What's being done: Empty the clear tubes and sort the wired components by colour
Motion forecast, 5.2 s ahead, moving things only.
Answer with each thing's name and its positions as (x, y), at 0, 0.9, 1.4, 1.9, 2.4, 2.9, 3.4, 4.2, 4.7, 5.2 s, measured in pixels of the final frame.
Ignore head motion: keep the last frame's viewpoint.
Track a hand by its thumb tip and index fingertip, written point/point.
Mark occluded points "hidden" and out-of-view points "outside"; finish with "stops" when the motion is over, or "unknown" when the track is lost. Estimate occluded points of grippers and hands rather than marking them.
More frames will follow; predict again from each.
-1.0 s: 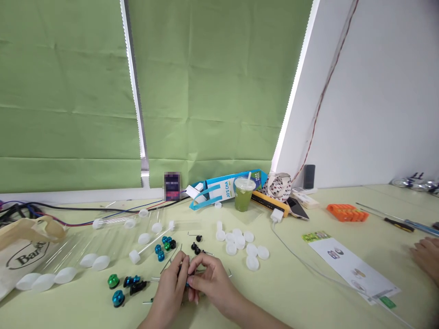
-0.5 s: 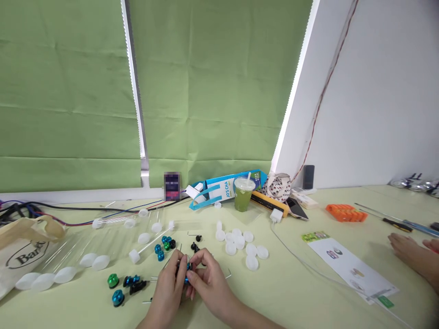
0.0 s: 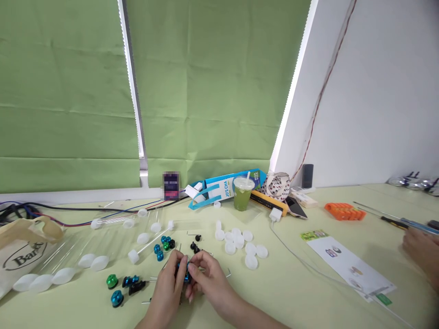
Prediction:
blue metallic push-button component: (186, 273) (187, 273) (186, 270) (187, 273) (186, 271) (186, 273) (185, 272) (186, 265) (187, 265) (191, 257)
left hand: (189, 259)/(187, 269) (189, 261)/(189, 269) (189, 260)/(187, 269) (189, 261)/(187, 270) (188, 263)/(187, 270) (187, 262)/(186, 271) (186, 262)/(185, 270) (186, 260)/(186, 266) (186, 259)/(186, 266) (192, 257)/(191, 257)
right hand: (192, 266)/(193, 264) (189, 271)/(195, 265) (190, 273)/(194, 266) (193, 265)/(193, 268) (189, 276)/(195, 267) (191, 271)/(194, 267) (190, 269)/(192, 265) (189, 272)/(193, 264) (190, 270)/(194, 263) (196, 258)/(198, 257)

